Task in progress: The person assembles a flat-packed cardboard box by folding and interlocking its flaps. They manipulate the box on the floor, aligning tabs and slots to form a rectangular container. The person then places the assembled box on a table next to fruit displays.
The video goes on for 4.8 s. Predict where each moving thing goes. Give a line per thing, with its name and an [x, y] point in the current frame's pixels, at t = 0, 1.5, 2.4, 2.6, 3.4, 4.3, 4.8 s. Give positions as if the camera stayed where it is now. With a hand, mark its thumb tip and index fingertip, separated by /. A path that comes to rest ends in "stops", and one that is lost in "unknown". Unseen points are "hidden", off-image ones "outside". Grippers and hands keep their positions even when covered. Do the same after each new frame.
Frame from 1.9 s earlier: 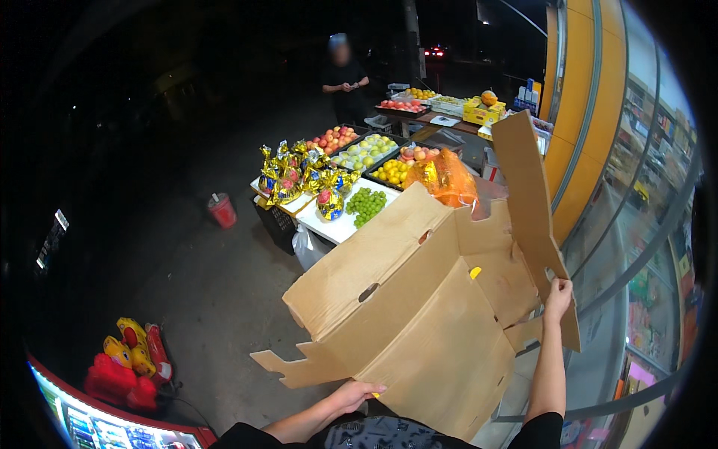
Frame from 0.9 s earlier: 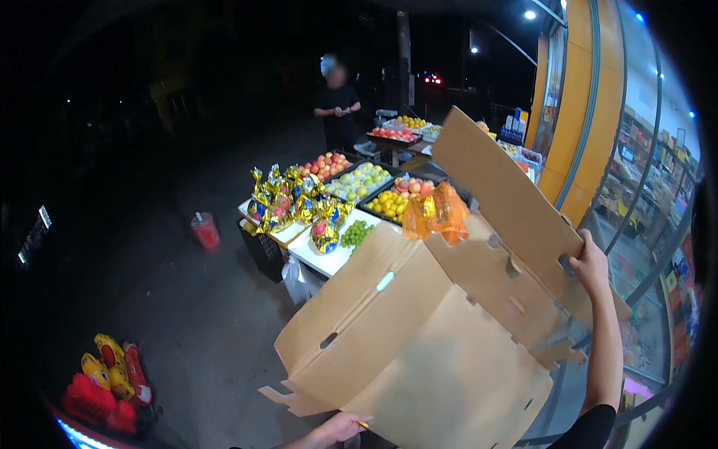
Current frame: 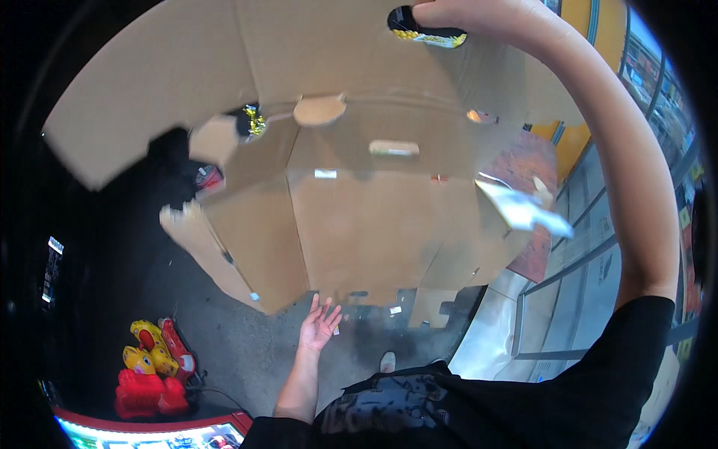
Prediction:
yellow and brown cardboard fruit box: [348, 191] [356, 263] [319, 278] [292, 290] [324, 317] [332, 319] [332, 324]
left hand: [320, 308]/[321, 296] [294, 283]/[295, 275] [237, 283]/[233, 275] [207, 282]/[202, 276] [318, 297]/[315, 295] [362, 297]/[359, 293] unknown
right hand: [422, 18]/outside [385, 215]/[379, 206] [348, 238]/[340, 221] [309, 271]/[302, 256] [374, 326]/[374, 315] [405, 300]/[410, 296] [394, 299]/[390, 284]

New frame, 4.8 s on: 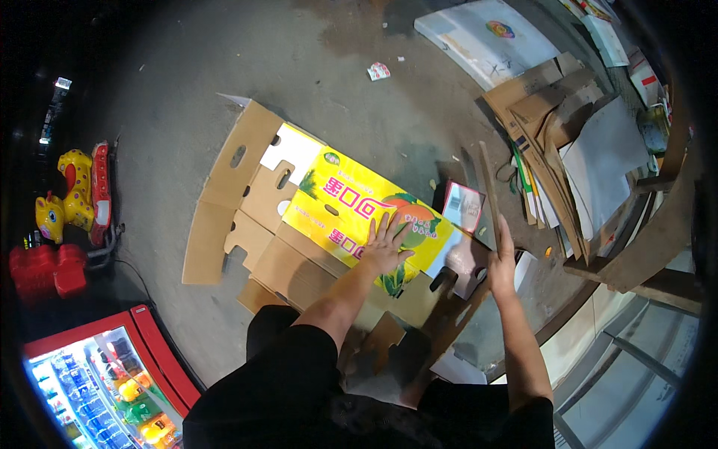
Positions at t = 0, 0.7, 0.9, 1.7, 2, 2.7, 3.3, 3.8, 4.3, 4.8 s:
yellow and brown cardboard fruit box: [342, 236] [359, 243] [363, 246] [348, 235] [349, 231] [341, 227] [334, 226] [331, 225] [328, 229] [333, 217]
right hand: [499, 254]/[510, 220] [500, 268]/[481, 262] [484, 263]/[468, 257] [432, 227]/[449, 216] [402, 198]/[416, 187] [379, 195]/[397, 182] [354, 205]/[369, 182] [370, 219]/[370, 192] [373, 212]/[369, 180] [400, 201]/[409, 184]

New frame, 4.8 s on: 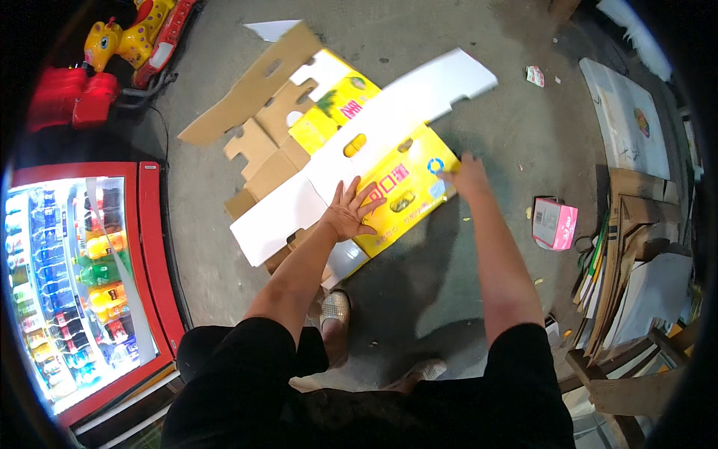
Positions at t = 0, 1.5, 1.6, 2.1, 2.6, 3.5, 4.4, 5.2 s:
yellow and brown cardboard fruit box: [348, 155] [346, 167] [343, 167] [342, 166] [339, 168] [338, 167] [356, 165] [359, 175]
left hand: [376, 234]/[383, 200] [394, 238]/[382, 215] [391, 239]/[379, 215] [252, 190]/[228, 187] [243, 191]/[239, 201] [250, 222]/[238, 219] [279, 240]/[276, 231] [285, 238]/[279, 234]
right hand: [440, 176]/[462, 162] [379, 219]/[396, 184] [377, 218]/[390, 185] [382, 221]/[390, 190] [381, 222]/[388, 190] [375, 223]/[383, 190] [376, 219]/[386, 188] [339, 282]/[335, 242]

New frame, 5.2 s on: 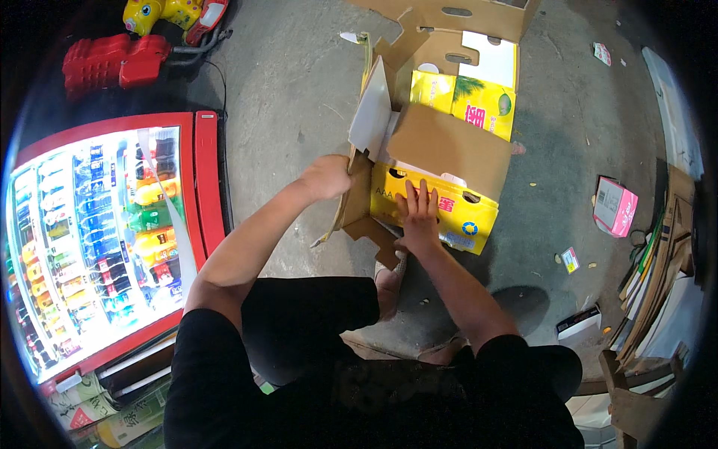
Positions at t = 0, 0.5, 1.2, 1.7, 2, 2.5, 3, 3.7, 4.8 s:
yellow and brown cardboard fruit box: [432, 126] [439, 117] [451, 116] [455, 120] [457, 114] [459, 125] [460, 129] [483, 126] [482, 110]
left hand: [352, 180]/[346, 176] [378, 177]/[369, 175] [385, 176]/[373, 174] [385, 115]/[409, 129] [402, 120]/[408, 121] [439, 131]/[415, 116] [432, 122]/[412, 113] [460, 120]/[435, 112] [410, 199]/[418, 188]
right hand: [399, 234]/[401, 191] [429, 190]/[439, 167] [443, 188]/[456, 155] [447, 187]/[461, 158] [450, 188]/[460, 162] [452, 194]/[460, 178] [402, 271]/[409, 249] [406, 276]/[403, 270] [459, 281]/[475, 248]

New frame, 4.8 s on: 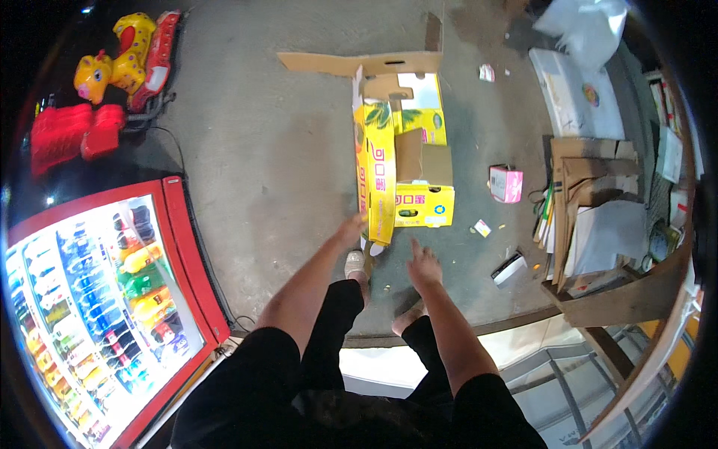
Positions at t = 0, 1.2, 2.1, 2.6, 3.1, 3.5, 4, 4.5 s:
left hand: [367, 221]/[369, 212] [217, 345]/[226, 334] [186, 198]/[199, 196] [176, 180]/[191, 177] [200, 90]/[212, 96] [223, 31]/[235, 37] outside/[362, 4] outside
right hand: [410, 263]/[414, 241] [576, 224]/[573, 213] [568, 207]/[566, 201] [555, 202]/[552, 195] [520, 270]/[519, 262] [439, 312]/[439, 304] [368, 366]/[371, 359] [367, 315]/[371, 307]

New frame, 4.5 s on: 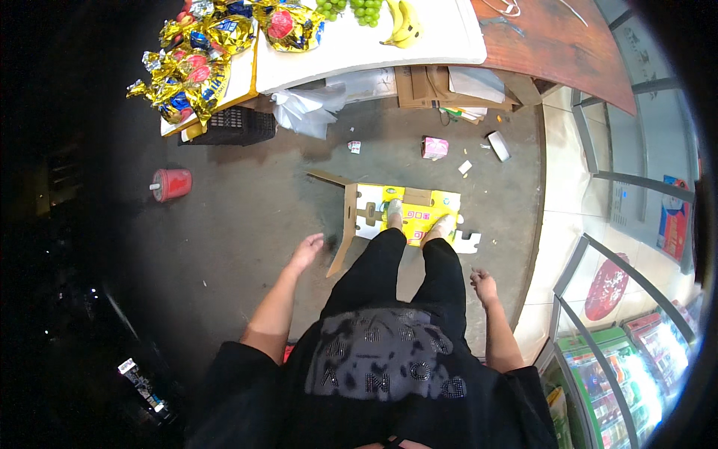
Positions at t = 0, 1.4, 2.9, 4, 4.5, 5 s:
yellow and brown cardboard fruit box: [401, 216] [406, 219] [404, 219] [401, 216] [415, 215] [398, 218]
left hand: [322, 243]/[322, 237] [358, 186]/[361, 180] [353, 209]/[351, 211] [346, 202]/[349, 205] [364, 219]/[361, 218] [345, 215]/[345, 219]
right hand: [473, 276]/[473, 272] [404, 227]/[407, 214] [363, 201]/[365, 202] [349, 209]/[354, 211] [379, 214]/[379, 212] [357, 215]/[359, 214]

